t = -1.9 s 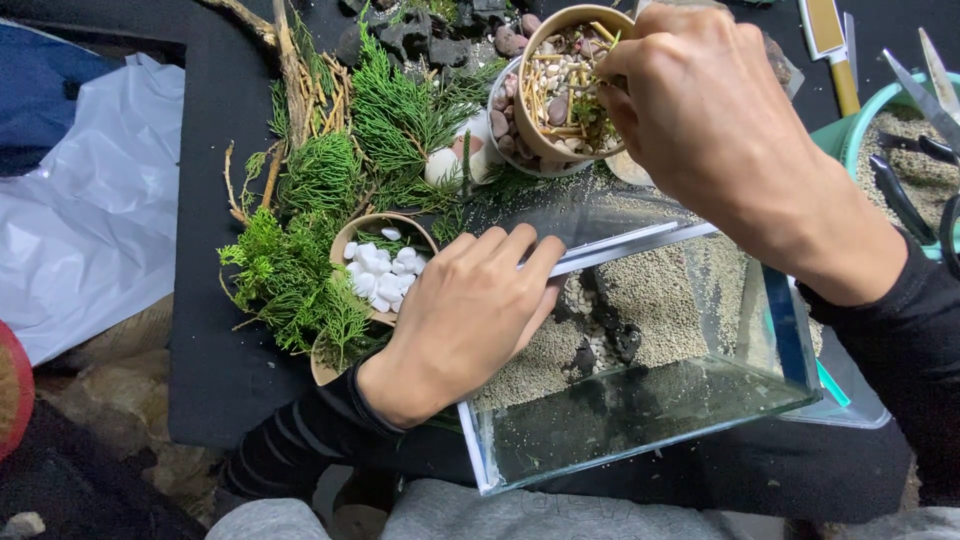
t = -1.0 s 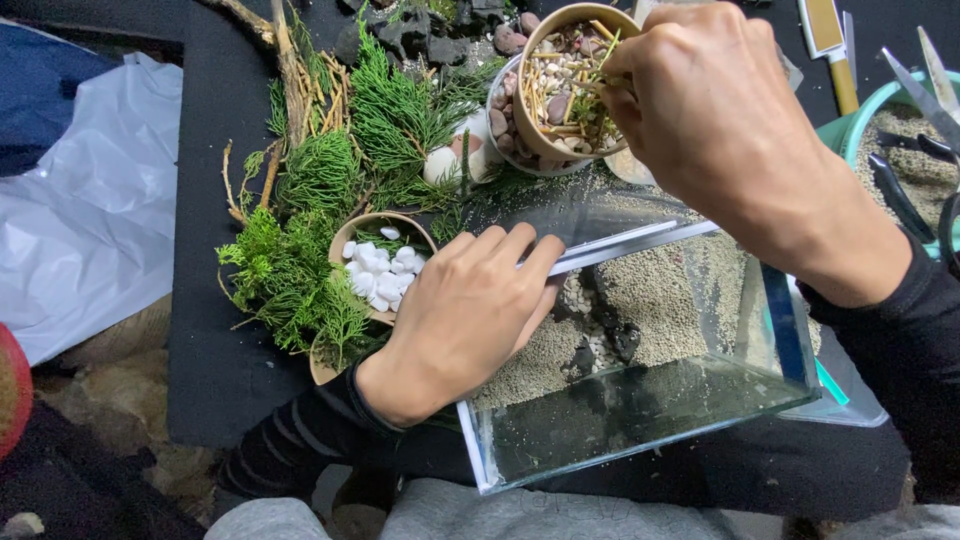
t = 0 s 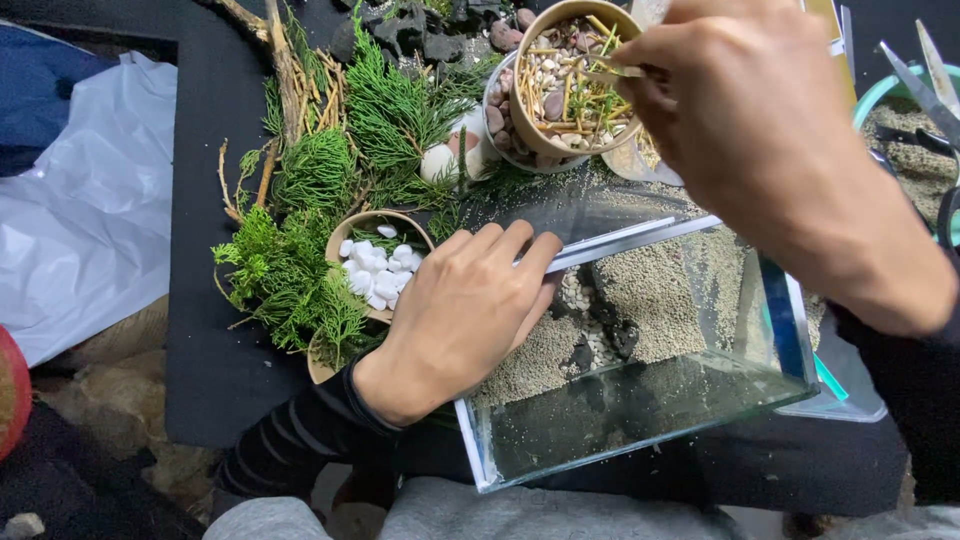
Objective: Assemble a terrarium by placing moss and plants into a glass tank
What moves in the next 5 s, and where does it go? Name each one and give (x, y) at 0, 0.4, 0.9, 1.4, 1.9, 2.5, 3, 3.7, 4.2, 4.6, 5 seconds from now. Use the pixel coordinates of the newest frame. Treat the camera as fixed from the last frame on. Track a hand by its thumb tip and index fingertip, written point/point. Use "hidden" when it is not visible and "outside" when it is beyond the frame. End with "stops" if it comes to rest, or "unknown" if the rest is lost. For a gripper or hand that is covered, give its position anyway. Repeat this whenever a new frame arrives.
small metal tweezers: (618, 71) (706, 305) hidden hidden hidden hidden hidden hidden hidden hidden hidden
right hand: (627, 76)/(622, 70) (706, 321)/(672, 275) (645, 310)/(657, 312) (672, 327)/(649, 313) (691, 292)/(666, 306) (710, 308)/(667, 289) (707, 320)/(650, 286) (658, 306)/(631, 292) (625, 302)/(624, 296) (622, 301)/(623, 299) (620, 300)/(603, 282)

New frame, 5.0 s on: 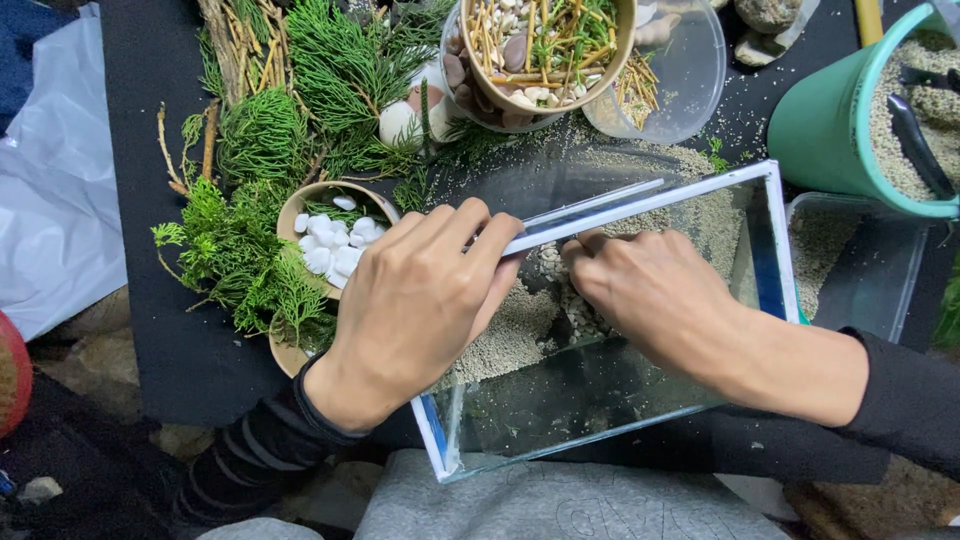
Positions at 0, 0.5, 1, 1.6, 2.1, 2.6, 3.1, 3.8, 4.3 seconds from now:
right hand: (604, 273)/(587, 253) (609, 273)/(595, 259) (618, 277)/(594, 257) (613, 274)/(590, 253) (614, 275)/(595, 260) (614, 269)/(594, 258) (621, 275)/(603, 266) (629, 316)/(620, 309) (629, 321)/(612, 306)

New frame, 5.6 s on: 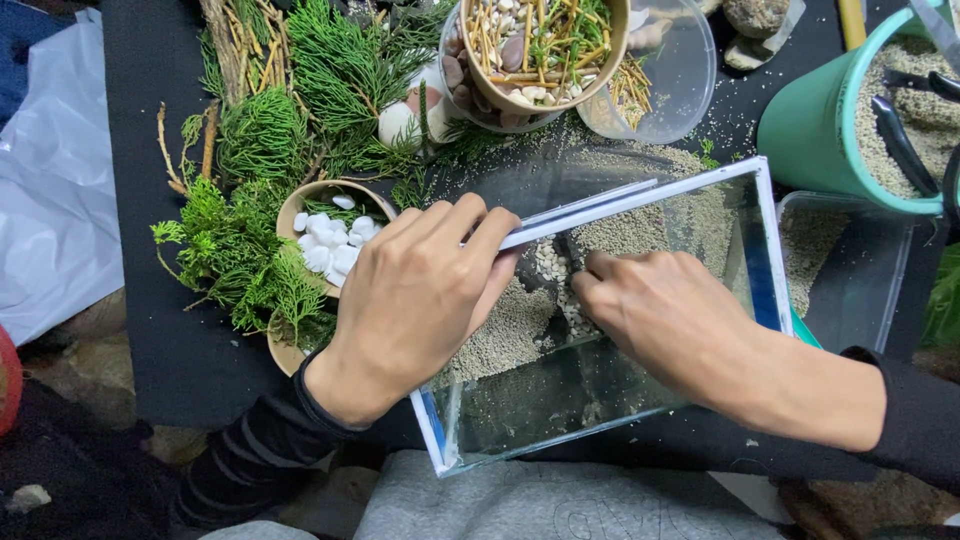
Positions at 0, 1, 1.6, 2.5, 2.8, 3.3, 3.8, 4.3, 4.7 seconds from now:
small metal tweezers: hidden hidden hidden (659, 34) outside outside outside outside hidden
right hand: (620, 298)/(610, 298) (622, 283)/(617, 288) (612, 264)/(617, 278) (634, 45)/(636, 25) (584, 6)/outside outside outside outside (693, 142)/(666, 78)

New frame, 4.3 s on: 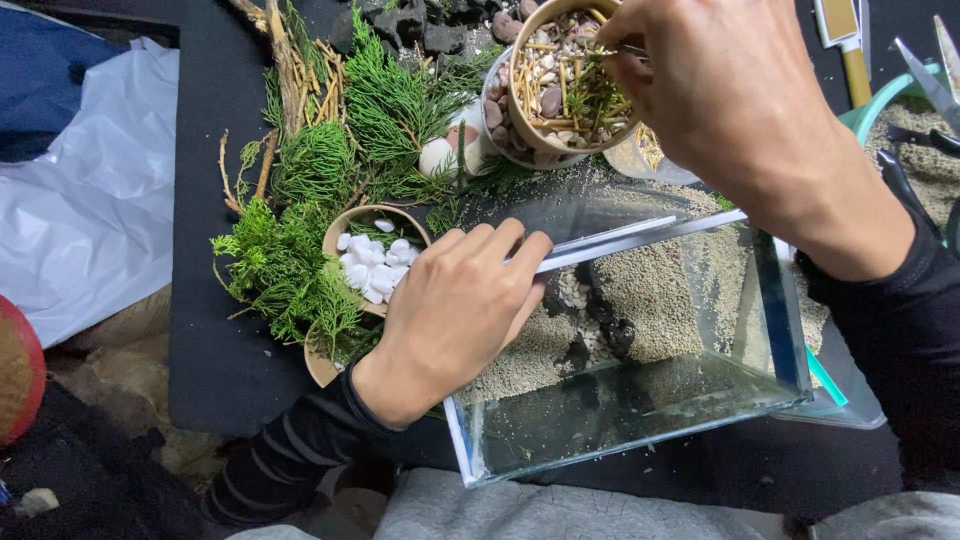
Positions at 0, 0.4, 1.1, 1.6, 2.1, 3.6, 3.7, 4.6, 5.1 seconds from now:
right hand: (620, 61)/(609, 41) (713, 190)/(690, 137) (660, 291)/(616, 266) (642, 285)/(609, 264) (656, 288)/(606, 262) (639, 287)/(606, 268) (637, 286)/(606, 269) (651, 284)/(604, 264) (650, 285)/(605, 268)

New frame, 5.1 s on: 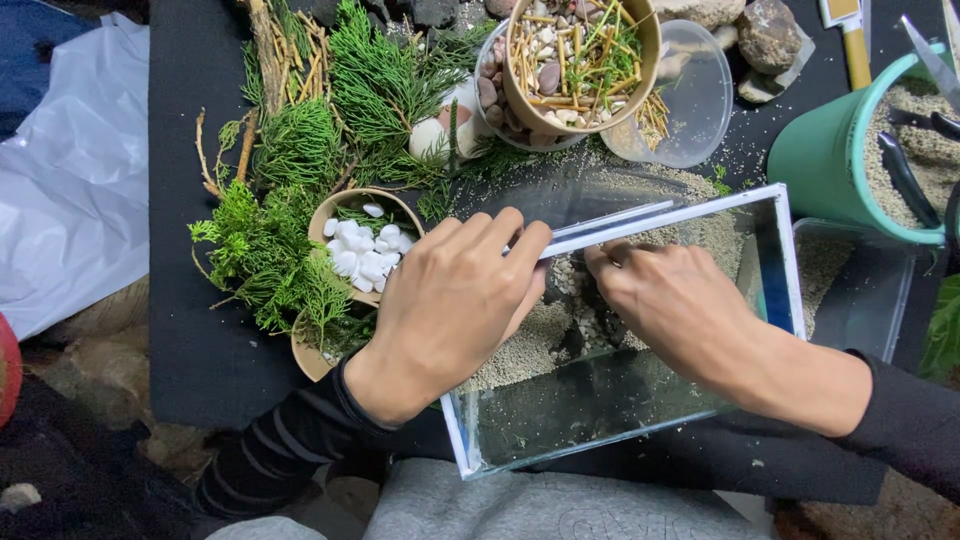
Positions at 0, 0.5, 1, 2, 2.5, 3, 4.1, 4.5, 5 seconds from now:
small metal tweezers: hidden hidden hidden hidden hidden hidden (621, 16) (638, 38) (624, 30)
left hand: (537, 265)/(528, 255) (537, 267)/(529, 256) (536, 267)/(528, 256) (538, 266)/(530, 256) (537, 268)/(530, 255) (548, 269)/(533, 251) (562, 255)/(539, 249) stops
right hand: (651, 272)/(604, 255) (645, 266)/(605, 250) (637, 271)/(598, 250) (648, 270)/(611, 260) (646, 266)/(602, 248) (665, 276)/(601, 249) (619, 21)/outside (641, 51)/(626, 26) (636, 40)/(613, 11)

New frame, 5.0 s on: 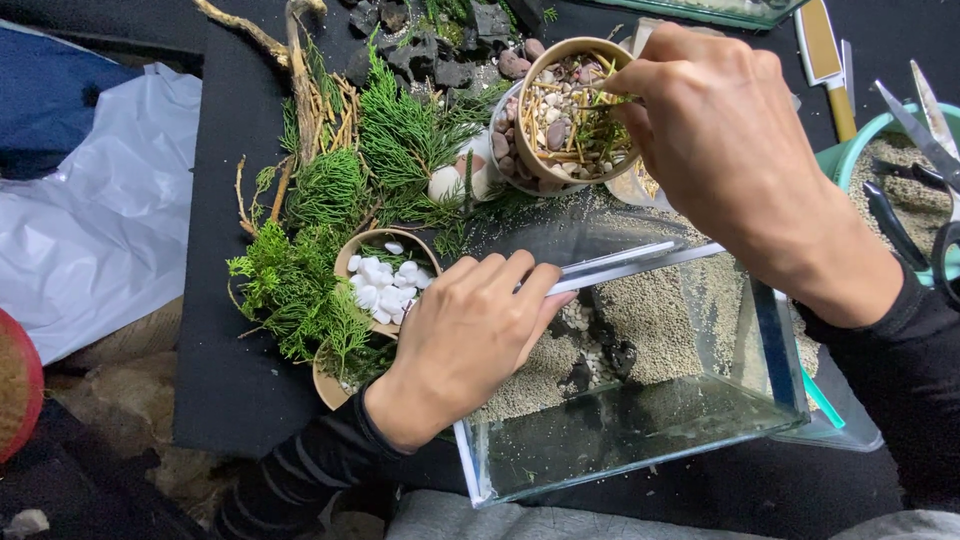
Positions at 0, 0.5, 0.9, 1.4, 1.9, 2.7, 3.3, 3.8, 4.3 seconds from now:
right hand: (629, 108)/(609, 83) (621, 97)/(605, 71) (610, 105)/(606, 81) (625, 89)/(624, 90) (684, 354)/(658, 328) (644, 310)/(628, 306) (636, 310)/(613, 290) (634, 306)/(635, 314) (631, 310)/(623, 303)

